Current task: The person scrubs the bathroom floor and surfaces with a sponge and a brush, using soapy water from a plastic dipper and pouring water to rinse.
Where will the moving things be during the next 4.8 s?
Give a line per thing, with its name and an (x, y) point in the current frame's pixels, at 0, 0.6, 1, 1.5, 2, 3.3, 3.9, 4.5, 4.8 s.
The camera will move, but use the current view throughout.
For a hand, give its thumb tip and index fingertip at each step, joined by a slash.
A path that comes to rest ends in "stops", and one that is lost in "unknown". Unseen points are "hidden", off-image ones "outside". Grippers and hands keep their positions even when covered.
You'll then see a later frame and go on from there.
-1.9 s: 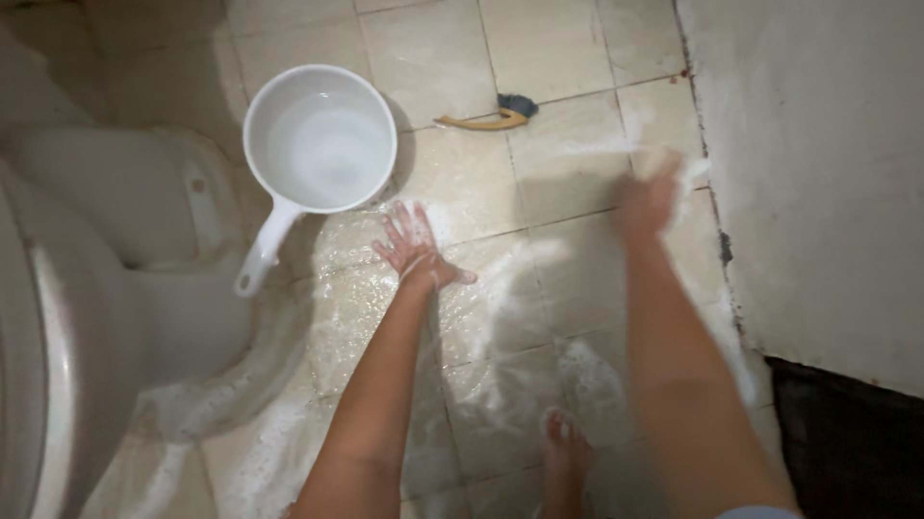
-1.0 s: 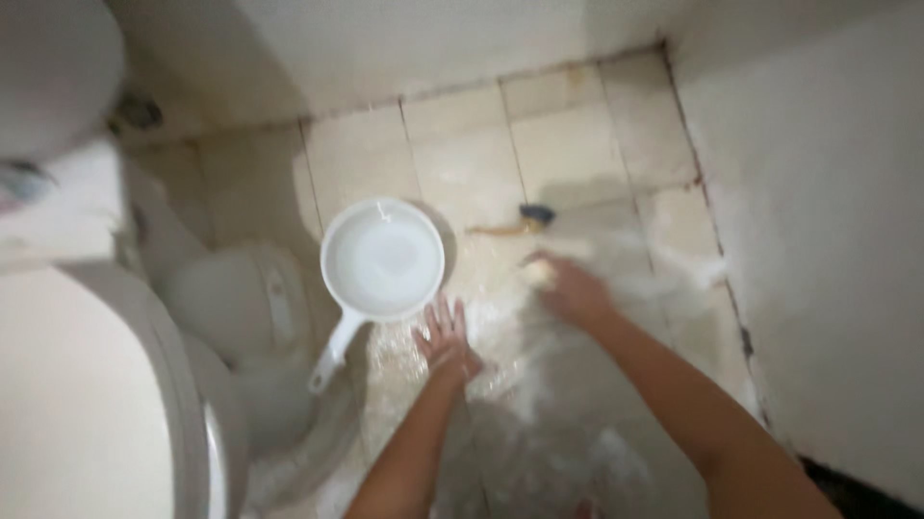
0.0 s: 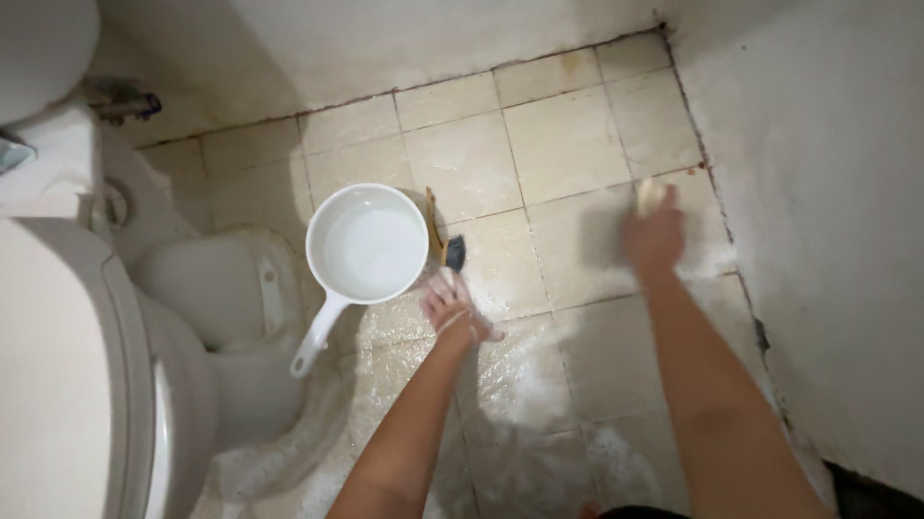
cream hand scrub brush: (651, 199) (613, 119) (598, 74) (551, 84) (506, 112) (639, 182) (542, 238) (600, 250) (628, 233)
left hand: (506, 337)/(451, 268) (516, 257)/(478, 213) (509, 242)/(479, 204) (505, 245)/(477, 208) (503, 245)/(476, 208) (455, 315)/(444, 282) (465, 378)/(454, 323) (419, 283)/(401, 259) (457, 281)/(453, 278)
right hand: (615, 214)/(654, 183) (587, 135)/(615, 106) (565, 95)/(589, 66) (531, 108)/(550, 76) (497, 137)/(504, 97) (613, 200)/(647, 169) (526, 265)/(543, 224) (591, 268)/(613, 225) (616, 253)/(647, 213)

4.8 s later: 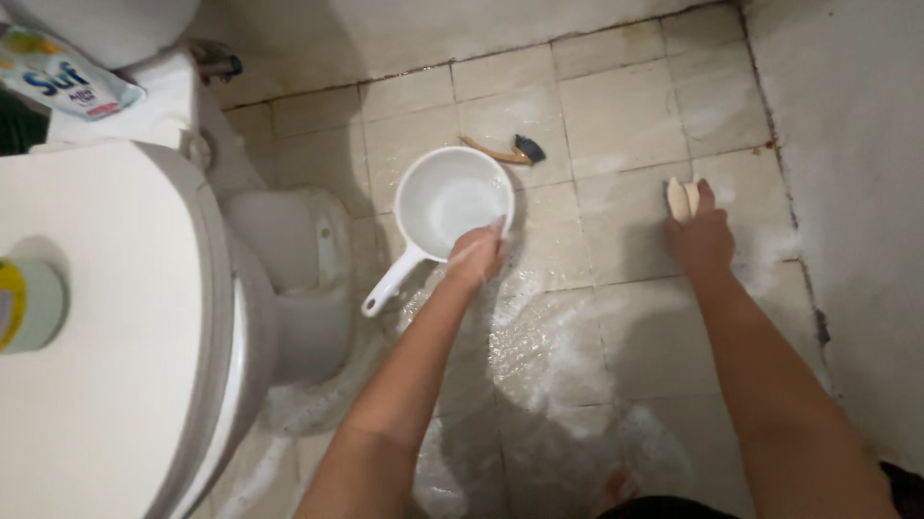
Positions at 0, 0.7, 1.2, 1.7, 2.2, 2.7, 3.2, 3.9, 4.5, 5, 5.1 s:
white plastic dipper: (453, 205) (453, 205) (453, 205) (462, 225) (555, 193) (515, 181) (535, 176) (572, 135) (456, 152) (393, 185) (388, 198)
cream hand scrub brush: (683, 202) (678, 224) (637, 237) (662, 240) (735, 238) (721, 231) (732, 217) (585, 217) (637, 189) (612, 162) (698, 145)
left hand: (504, 232)/(499, 232) (620, 98)/(627, 96) (530, 197)/(536, 213) (438, 256)/(436, 268) (544, 229)/(524, 218) (503, 237)/(452, 198) (525, 236)/(474, 192) (554, 214)/(548, 143) (474, 229)/(421, 194) (423, 244)/(375, 221) (477, 251)/(456, 212)
right hand: (667, 222)/(706, 182) (663, 237)/(702, 199) (630, 256)/(662, 212) (641, 258)/(689, 225) (694, 253)/(753, 228) (692, 243)/(748, 220) (689, 227)/(748, 199) (592, 234)/(615, 192) (614, 204)/(647, 175) (604, 186)/(628, 146) (671, 158)/(714, 132)

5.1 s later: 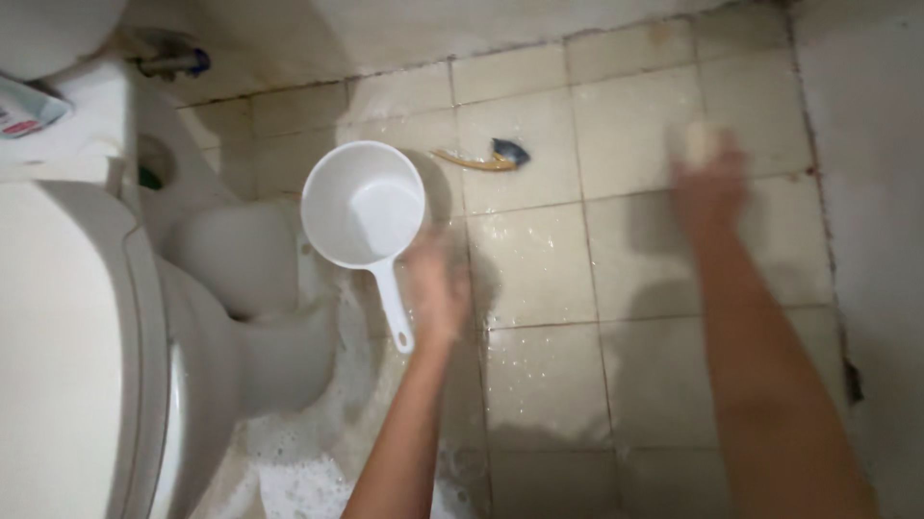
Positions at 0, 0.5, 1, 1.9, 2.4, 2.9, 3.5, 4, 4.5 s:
cream hand scrub brush: (702, 146) (593, 147) (510, 212) (132, 167) (85, 195) (170, 186) (47, 190) outside outside
small yellow-handled brush: (488, 159) (432, 159) (453, 202) outside (18, 91) (63, 128) stops
left hand: (460, 268)/(436, 228) (473, 187)/(473, 149) (486, 234)/(488, 211) (116, 155)/outside (113, 139)/(83, 106) (46, 137)/outside outside outside unknown
right hand: (671, 159)/(719, 132) (583, 171)/(607, 126) (514, 235)/(526, 186) (166, 224)/(127, 91) (122, 247)/(73, 131) (191, 231)/(164, 122) (95, 251)/(37, 126) outside outside

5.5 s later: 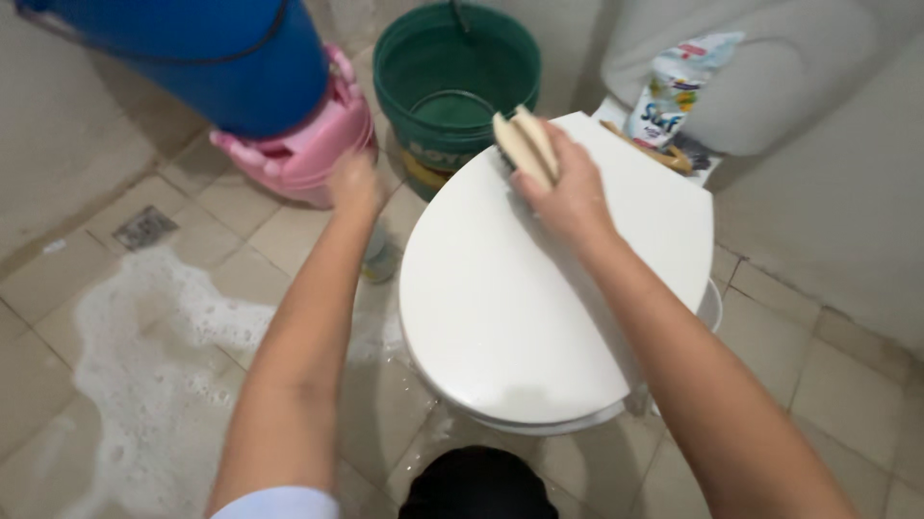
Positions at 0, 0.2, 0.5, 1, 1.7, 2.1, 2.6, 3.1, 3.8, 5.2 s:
white plastic dipper: (710, 308) (710, 308) (710, 308) (710, 308) outside outside outside (434, 16) (474, 18) outside
cream hand scrub brush: (525, 147) (662, 124) (922, 225) (877, 372) outside outside (627, 80) (597, 76) (617, 65) (914, 457)
left hand: (380, 180)/(370, 163) (536, 109)/(531, 85) (793, 221)/(793, 208) (662, 364)/(639, 369) (892, 263)/(875, 270) (780, 90)/(761, 107) (451, 49)/(445, 44) (443, 73)/(437, 67) (479, 54)/(463, 60) (782, 481)/(766, 472)
right hand: (517, 176)/(542, 119) (619, 150)/(665, 90) (822, 230)/(892, 191) (833, 379)/(867, 353) outside outside (586, 108)/(626, 74) (569, 115)/(609, 79) (575, 110)/(620, 74) (920, 456)/(902, 448)

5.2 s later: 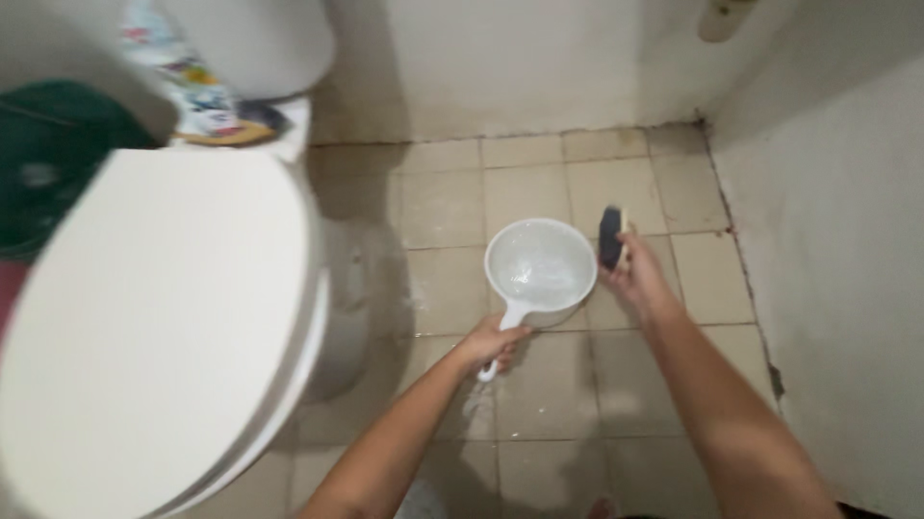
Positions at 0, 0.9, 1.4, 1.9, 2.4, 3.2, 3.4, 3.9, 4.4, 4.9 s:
white plastic dipper: (540, 268) (578, 218) (578, 218) (578, 218) (578, 218) (578, 218) (578, 218) (590, 209) (582, 188) (555, 188)
cream hand scrub brush: (614, 238) (690, 269) (690, 269) (690, 269) (696, 260) (707, 246) (705, 248) (710, 229) (702, 228) (688, 225)
left hand: (527, 330)/(521, 329) (519, 253)/(519, 252) (489, 156)/(508, 142) (517, 264)/(517, 264) (564, 176)/(562, 164) (567, 298)/(567, 280) (527, 264)/(526, 249) (555, 286)/(561, 297) (570, 258)/(564, 263) (529, 255)/(525, 262)
right hand: (624, 231)/(624, 230) (555, 249)/(547, 248) (581, 159)/(572, 155) (552, 250)/(542, 252) (651, 239)/(660, 213) (691, 264)/(716, 243) (678, 262)/(702, 244) (673, 250)/(705, 229) (667, 247)/(699, 227) (660, 240)/(699, 221)

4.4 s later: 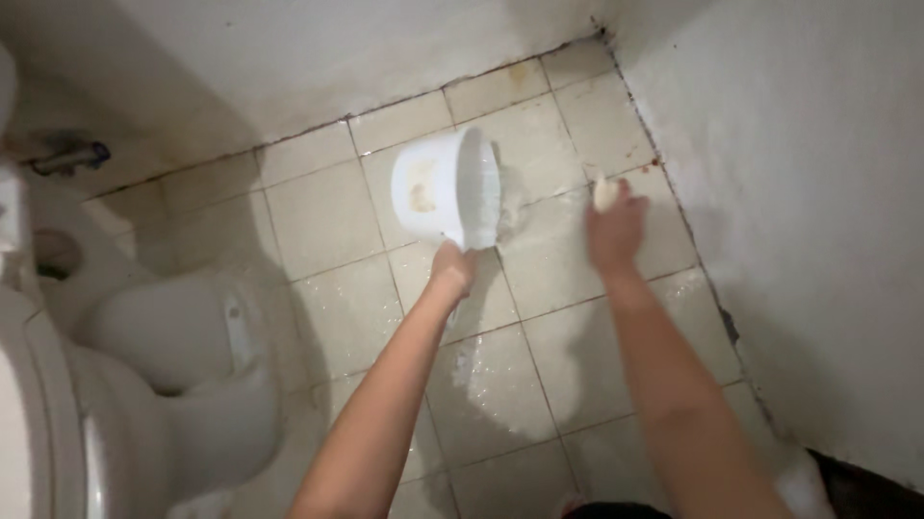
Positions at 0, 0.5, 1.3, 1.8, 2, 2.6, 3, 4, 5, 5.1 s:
white plastic dipper: (448, 189) (408, 202) (458, 250) (424, 248) (396, 247) (411, 262) (385, 246) (360, 240) stops
cream hand scrub brush: (606, 195) (590, 196) (597, 200) (637, 198) (523, 244) (500, 243) (476, 249) (487, 260) (459, 264) (519, 228)
left hand: (472, 248)/(468, 253) (419, 263)/(416, 273) (465, 316)/(462, 309) (439, 313)/(440, 318) (423, 309)/(424, 316) (436, 331)/(430, 326) (420, 307)/(420, 304) (420, 329)/(376, 314) (395, 322)/(377, 289) (370, 330)/(346, 301)
right hand: (578, 210)/(609, 181) (569, 204)/(606, 176) (578, 218)/(605, 191) (605, 211)/(632, 191) (525, 256)/(542, 227) (520, 249)/(537, 218) (483, 268)/(495, 234) (502, 264)/(521, 226) (488, 275)/(499, 240) (529, 252)/(541, 224)

